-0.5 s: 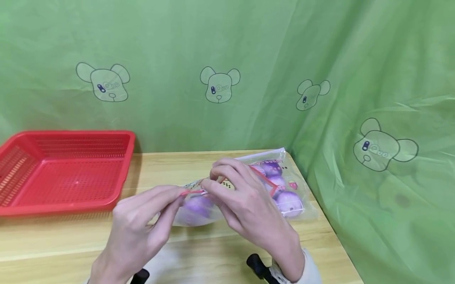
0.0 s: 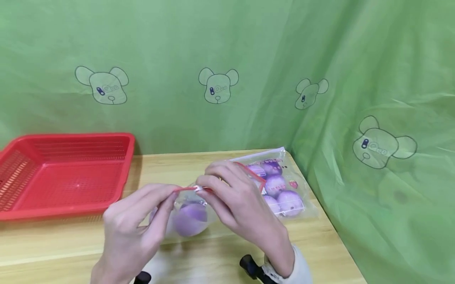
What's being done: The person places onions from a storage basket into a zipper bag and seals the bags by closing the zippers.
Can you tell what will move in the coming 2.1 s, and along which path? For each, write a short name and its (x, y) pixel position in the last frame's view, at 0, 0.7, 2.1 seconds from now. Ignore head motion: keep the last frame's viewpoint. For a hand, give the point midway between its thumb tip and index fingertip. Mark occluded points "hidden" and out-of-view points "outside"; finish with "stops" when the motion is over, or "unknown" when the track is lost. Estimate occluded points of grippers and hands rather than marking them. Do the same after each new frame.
clear red-zipper bag holding two onions: (202, 210) (202, 221) (182, 197)
left hand: (189, 191) (192, 201) (132, 164)
right hand: (209, 188) (206, 201) (262, 171)

